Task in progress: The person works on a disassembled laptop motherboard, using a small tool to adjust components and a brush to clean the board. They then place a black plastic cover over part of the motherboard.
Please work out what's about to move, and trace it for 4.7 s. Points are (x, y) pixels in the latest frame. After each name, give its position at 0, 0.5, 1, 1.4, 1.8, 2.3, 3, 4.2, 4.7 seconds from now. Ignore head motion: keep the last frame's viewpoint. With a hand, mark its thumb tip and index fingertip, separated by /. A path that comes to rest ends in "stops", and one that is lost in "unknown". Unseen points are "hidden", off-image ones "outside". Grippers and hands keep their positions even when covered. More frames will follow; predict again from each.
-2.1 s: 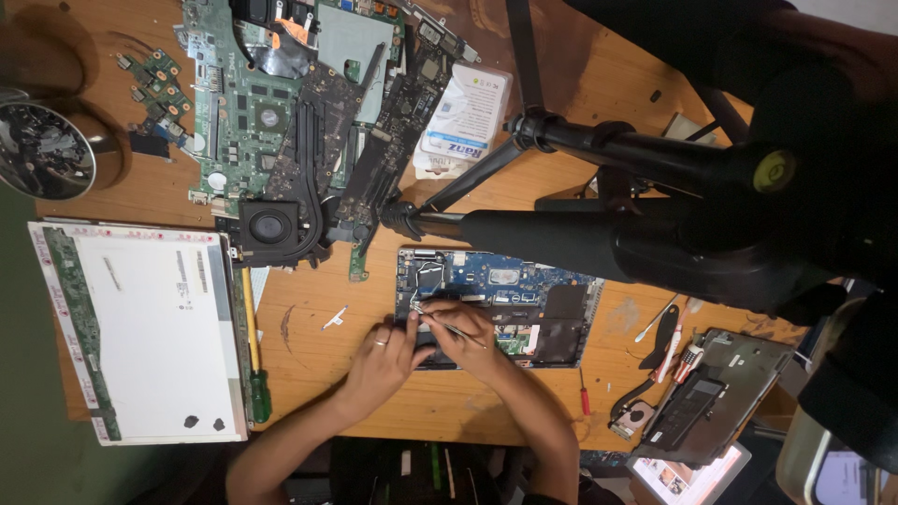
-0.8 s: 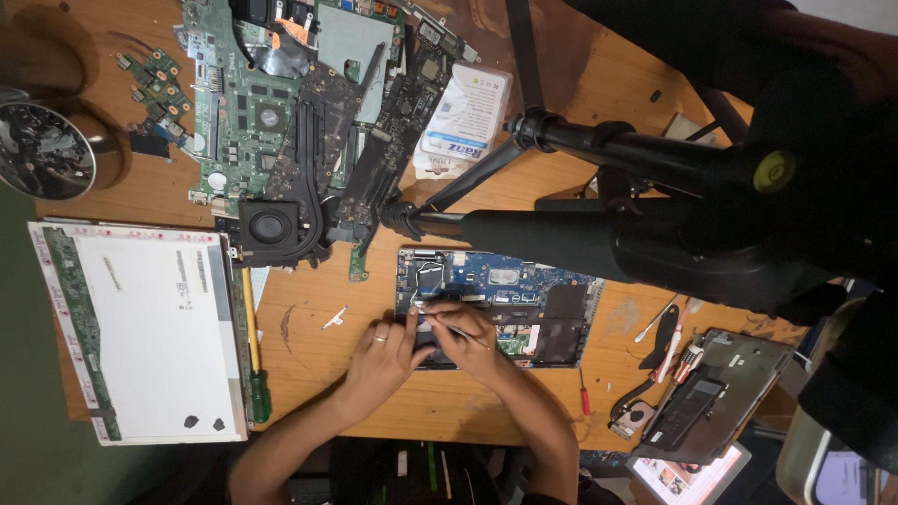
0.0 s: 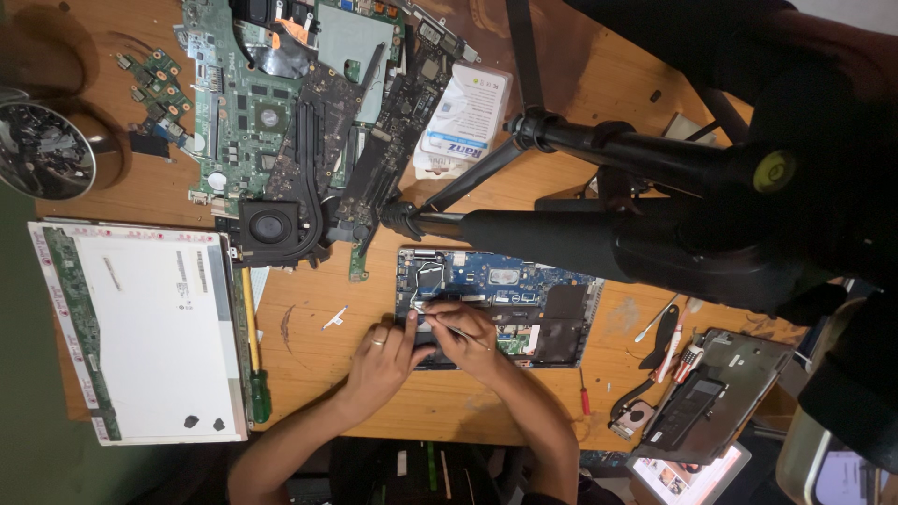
metal tweezers: (453, 330) (451, 330) (450, 330) (460, 321) (462, 321) (461, 324) (698, 457) (684, 433) (698, 453)
left hand: (432, 353)/(412, 313) (431, 352)/(412, 313) (430, 352)/(411, 312) (431, 352)/(411, 311) (430, 353)/(411, 315) (428, 356)/(411, 320) (439, 370)/(436, 352) (604, 412)/(614, 405) (614, 413)/(626, 408)
right hand: (426, 320)/(439, 318) (425, 319)/(439, 317) (424, 315)/(438, 318) (436, 314)/(446, 311) (440, 316)/(452, 312) (439, 325)/(451, 315) (695, 453)/(698, 441) (659, 440)/(671, 433) (672, 435)/(683, 427)

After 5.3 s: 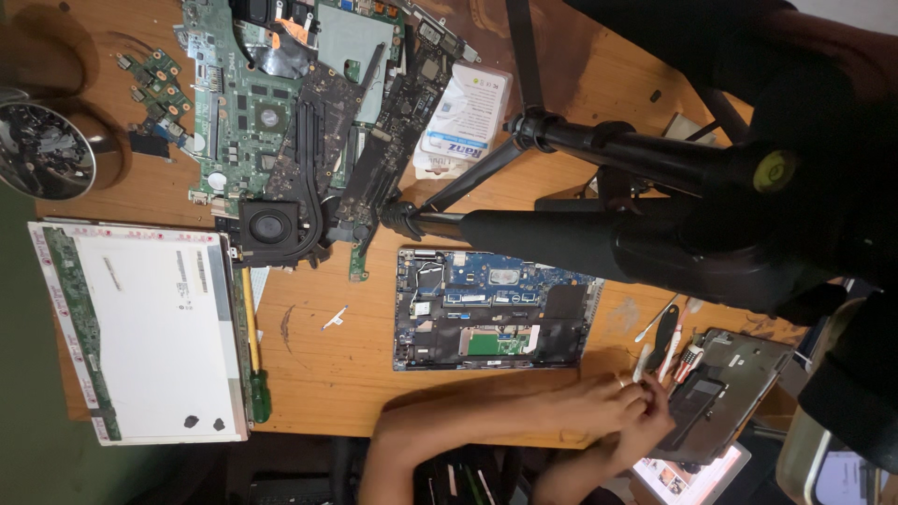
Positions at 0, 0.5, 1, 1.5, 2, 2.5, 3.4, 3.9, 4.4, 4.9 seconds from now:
metal tweezers: (657, 379) (656, 356) stops
screwdriver with stars-and-stripes handle: (682, 373) (682, 373) (681, 375) (743, 452) (666, 466) (616, 455) (600, 444) (606, 428) (586, 414) (538, 422)
left hand: (618, 419)/(631, 416) (627, 429)/(632, 430) (617, 422)/(624, 423) (489, 432)/(494, 436) (527, 384)/(531, 386) (499, 383)/(502, 383) (489, 376)/(497, 370) (485, 365)/(492, 367) (390, 343)/(393, 340) (373, 338)/(375, 336)
right hand: (636, 422)/(647, 413) (647, 431)/(652, 425) (662, 395)/(671, 393) (683, 396)/(691, 392) (636, 462)/(620, 445) (550, 429)/(567, 423) (551, 406)/(555, 400) (562, 420)/(560, 395) (545, 402)/(537, 391) (511, 400)/(484, 384)

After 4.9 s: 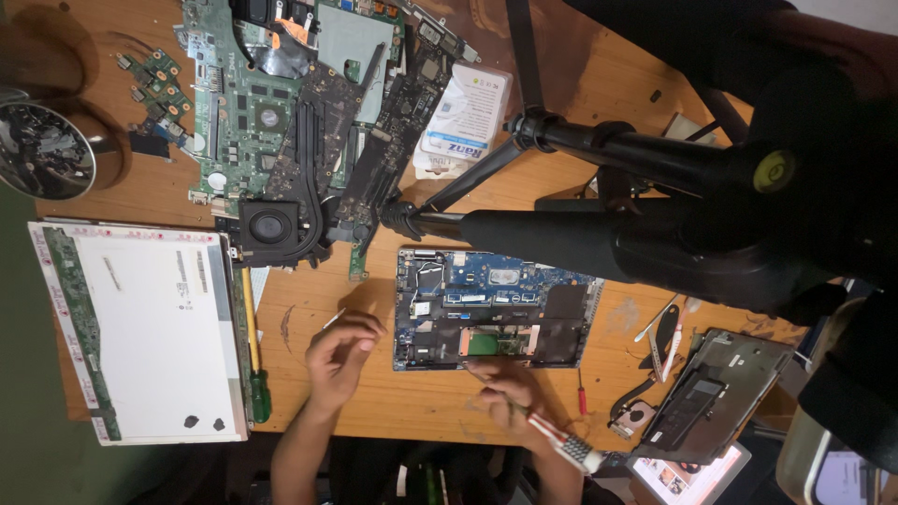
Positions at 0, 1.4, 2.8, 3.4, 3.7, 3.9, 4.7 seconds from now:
screwdriver with stars-and-stripes handle: (539, 424) (491, 385) (466, 371) (470, 373) (466, 379) (424, 390) (434, 368)
left hand: (373, 339)/(376, 337) (454, 364)/(423, 315) (447, 358)/(417, 319) (450, 357)/(419, 313) (442, 358)/(418, 330) (420, 373)/(415, 376) (403, 330)/(404, 319)
right hand: (512, 401)/(485, 385) (438, 345)/(446, 347) (436, 353)/(437, 335) (435, 361)/(434, 342) (426, 347)/(425, 339) (403, 355)/(421, 337) (408, 328)/(423, 332)

